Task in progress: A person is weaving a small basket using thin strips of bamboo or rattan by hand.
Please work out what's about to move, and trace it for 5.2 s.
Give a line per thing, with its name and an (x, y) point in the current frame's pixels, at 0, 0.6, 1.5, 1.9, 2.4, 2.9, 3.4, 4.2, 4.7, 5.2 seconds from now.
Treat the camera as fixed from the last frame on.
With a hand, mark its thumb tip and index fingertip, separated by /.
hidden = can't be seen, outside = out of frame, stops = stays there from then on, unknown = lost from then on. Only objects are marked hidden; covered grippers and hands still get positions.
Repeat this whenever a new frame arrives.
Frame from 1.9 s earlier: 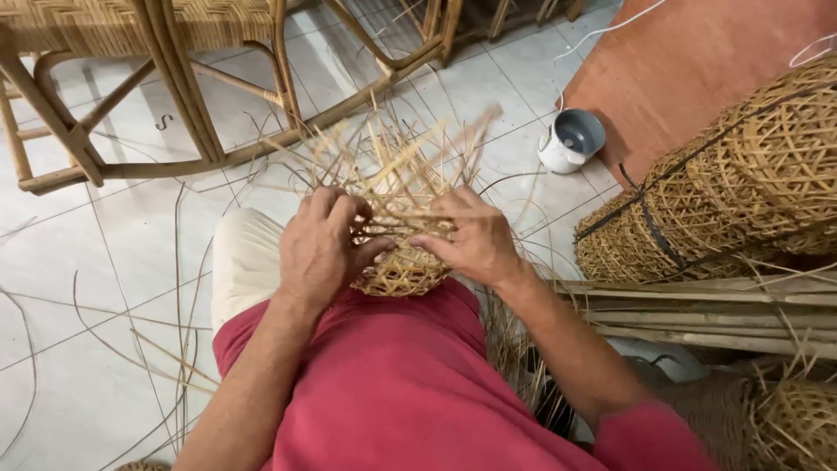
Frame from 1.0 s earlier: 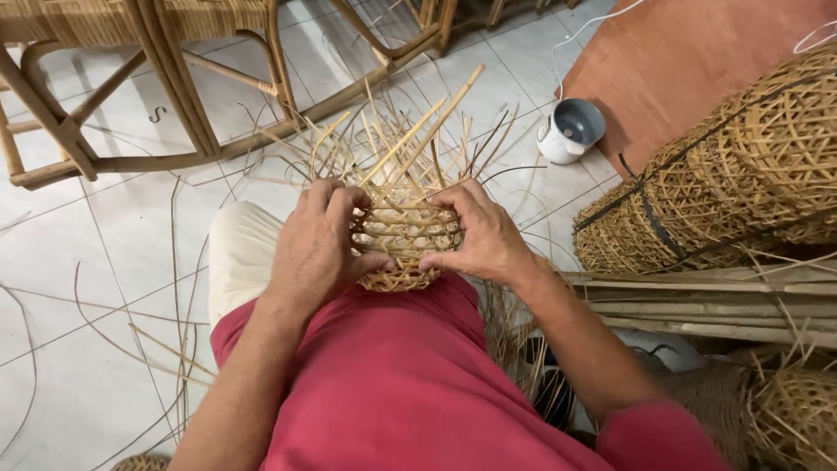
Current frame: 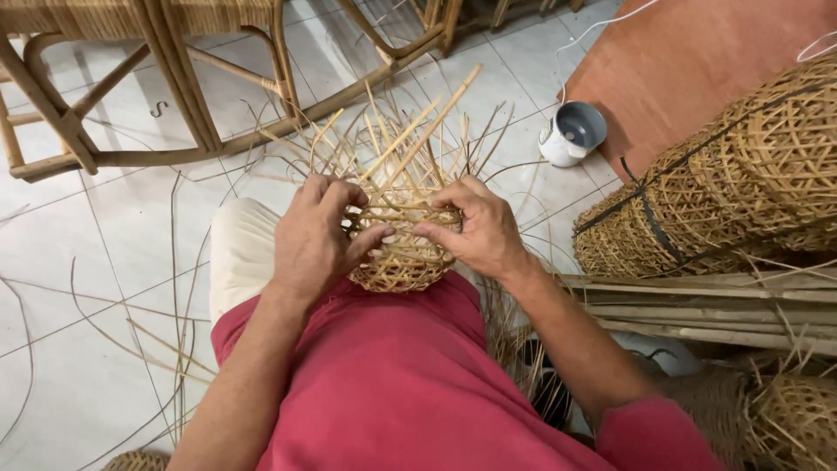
left hand: (388, 227)/(359, 202) (384, 224)/(353, 205) (391, 205)/(388, 216) (391, 217)/(381, 220) (404, 222)/(399, 221) (388, 220)/(381, 214) (376, 242)/(360, 204) (383, 241)/(386, 191) (383, 228)/(370, 207) (385, 250)/(380, 203)
right hand: (420, 223)/(434, 208) (412, 222)/(430, 208) (405, 241)/(417, 205) (444, 210)/(444, 191) (412, 220)/(420, 233) (423, 229)/(422, 219) (417, 256)/(434, 190) (424, 255)/(435, 208) (416, 250)/(431, 212) (423, 237)/(435, 213)

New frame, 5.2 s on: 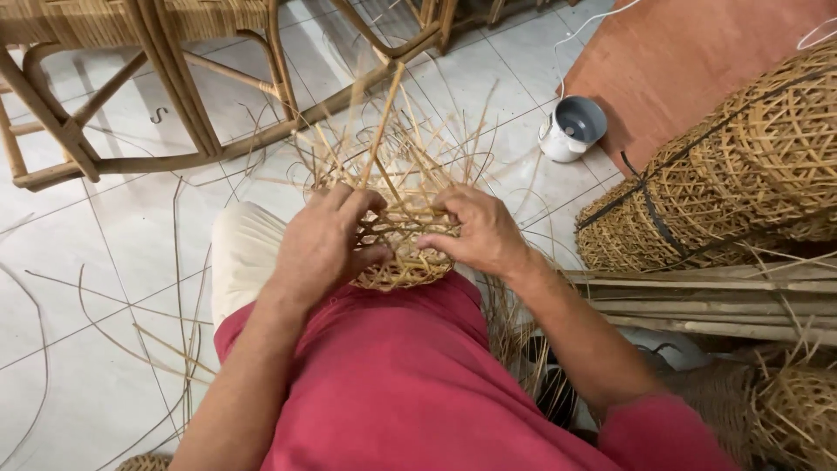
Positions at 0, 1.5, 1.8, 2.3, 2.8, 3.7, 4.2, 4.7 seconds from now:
small unfinished woven basket: (400, 238) (378, 235) (380, 231) (379, 223) (389, 240) (383, 244) (384, 250) (378, 250)
left hand: (383, 251)/(377, 205) (377, 281)/(335, 201) (375, 267)/(330, 208) (376, 269)/(328, 214) (375, 251)/(332, 221) (357, 241)/(319, 196) (381, 273)/(353, 214) (371, 257)/(345, 215)
right hand: (421, 237)/(432, 213) (413, 252)/(412, 196) (415, 246)/(418, 200) (414, 248)/(415, 216) (421, 239)/(423, 199) (413, 244)/(438, 191) (424, 251)/(436, 206) (405, 250)/(409, 208)

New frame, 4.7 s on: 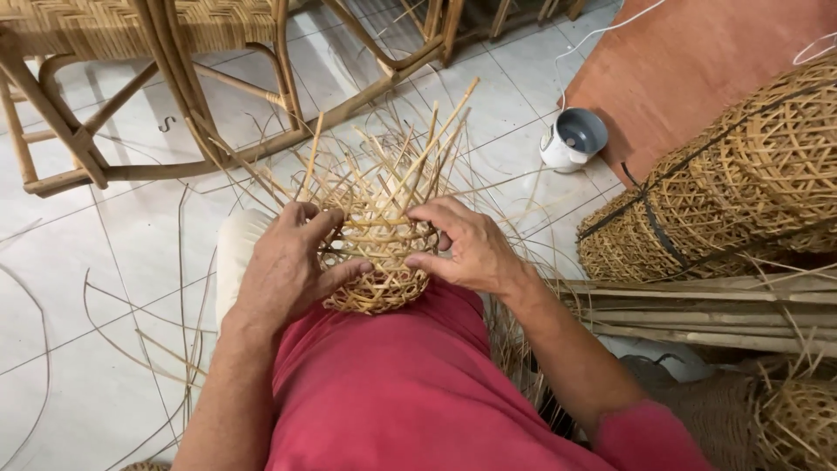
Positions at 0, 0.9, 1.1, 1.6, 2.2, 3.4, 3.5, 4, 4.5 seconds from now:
small unfinished woven basket: (377, 255) (379, 254) (384, 257) (385, 255) (390, 251) (392, 260) (390, 259) (386, 255) (397, 247)
left hand: (370, 263)/(344, 221) (370, 256)/(338, 226) (379, 261)/(350, 229) (380, 264)/(353, 229) (370, 263)/(333, 209) (385, 265)/(372, 220) (385, 267)/(373, 224) (386, 284)/(358, 213) (384, 272)/(334, 196)
right hand: (404, 256)/(408, 214) (407, 255)/(413, 225) (412, 222)/(423, 237) (417, 219)/(432, 245) (418, 254)/(435, 211) (409, 252)/(415, 223) (409, 250)/(414, 226) (427, 250)/(440, 204) (425, 246)/(434, 197)

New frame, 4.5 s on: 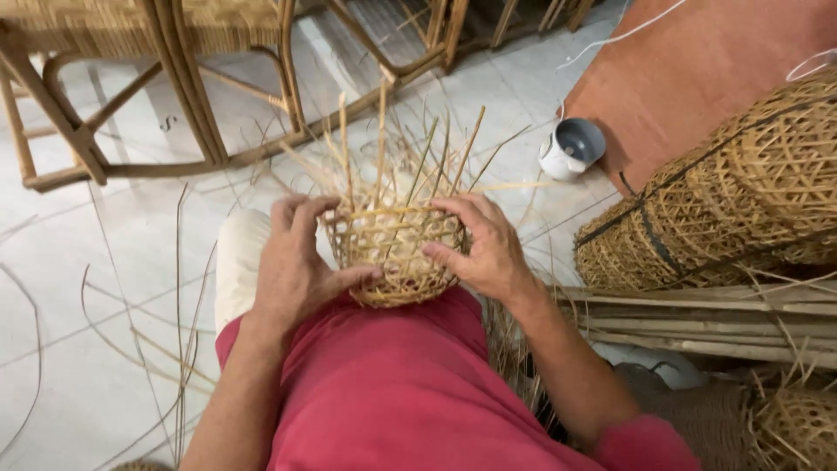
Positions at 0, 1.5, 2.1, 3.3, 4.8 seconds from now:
left hand: (381, 274)/(332, 198) (394, 267)/(387, 218) (389, 282)/(377, 232) (385, 270)/(339, 213) (381, 266)/(338, 202)
right hand: (423, 249)/(432, 200) (412, 251)/(423, 216) (452, 247)/(464, 214) (415, 248)/(434, 210) (423, 248)/(455, 189)

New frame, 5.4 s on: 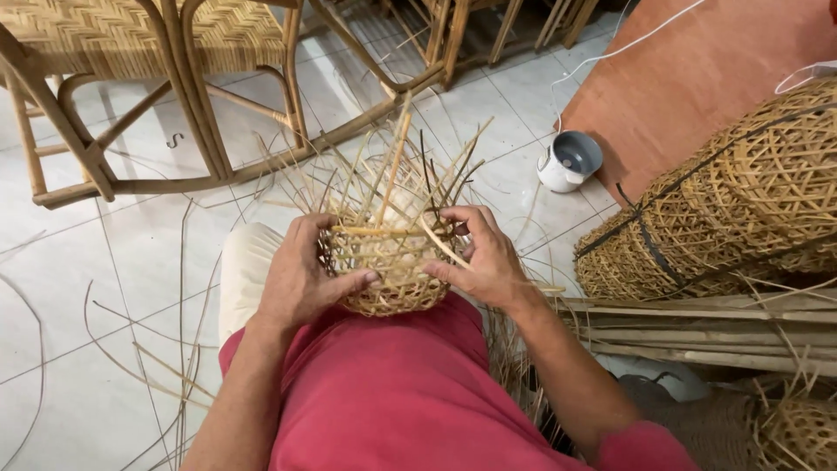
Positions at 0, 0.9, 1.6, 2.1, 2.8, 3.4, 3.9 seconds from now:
small unfinished woven basket: (390, 263) (390, 263) (402, 269) (407, 264) (398, 257) (393, 260) (363, 249)
left hand: (375, 279)/(333, 222) (372, 277)/(330, 221) (387, 274)/(365, 222) (403, 281)/(379, 224) (394, 273)/(367, 214) (398, 274)/(369, 209) (376, 266)/(340, 238)
right hand: (424, 266)/(445, 213) (422, 263)/(447, 221) (424, 270)/(447, 229) (423, 266)/(443, 222) (414, 251)/(440, 218) (407, 265)/(424, 214) (517, 271)/(546, 237)

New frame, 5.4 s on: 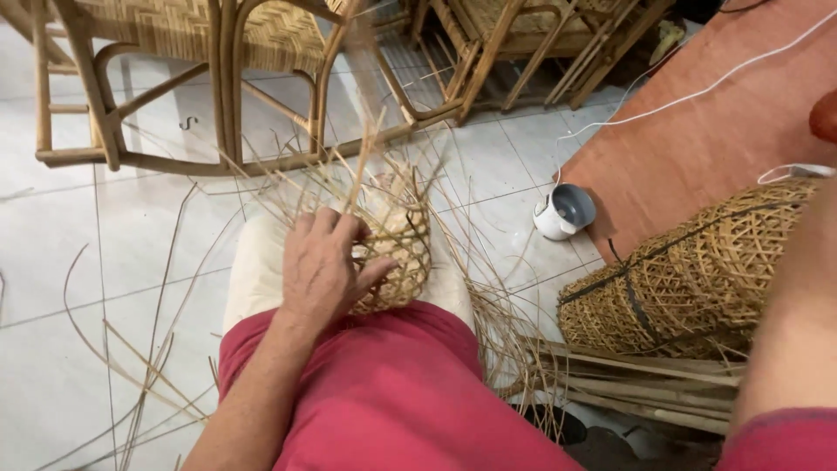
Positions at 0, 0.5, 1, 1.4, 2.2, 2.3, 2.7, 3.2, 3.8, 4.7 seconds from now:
small unfinished woven basket: (385, 255) (393, 264) (426, 240) (428, 253) (420, 270) (418, 270) (425, 269) (423, 261) stops
left hand: (392, 263)/(363, 236) (391, 263)/(365, 233) (402, 286)/(386, 255) (360, 275)/(346, 250) (341, 294)/(372, 235) (338, 291)/(368, 236) (376, 280)/(373, 223) (385, 278)/(376, 224) (359, 289)/(372, 222) (374, 256)/(364, 225)
right hand: (409, 27)/(410, 26) (115, 256)/(179, 206) (499, 232)/(502, 210) (496, 263)/(493, 220) (496, 258)/(496, 236) (496, 259)/(495, 237) (488, 267)/(489, 239) (483, 258)/(481, 231) (494, 271)/(487, 259) (495, 247)/(473, 248)

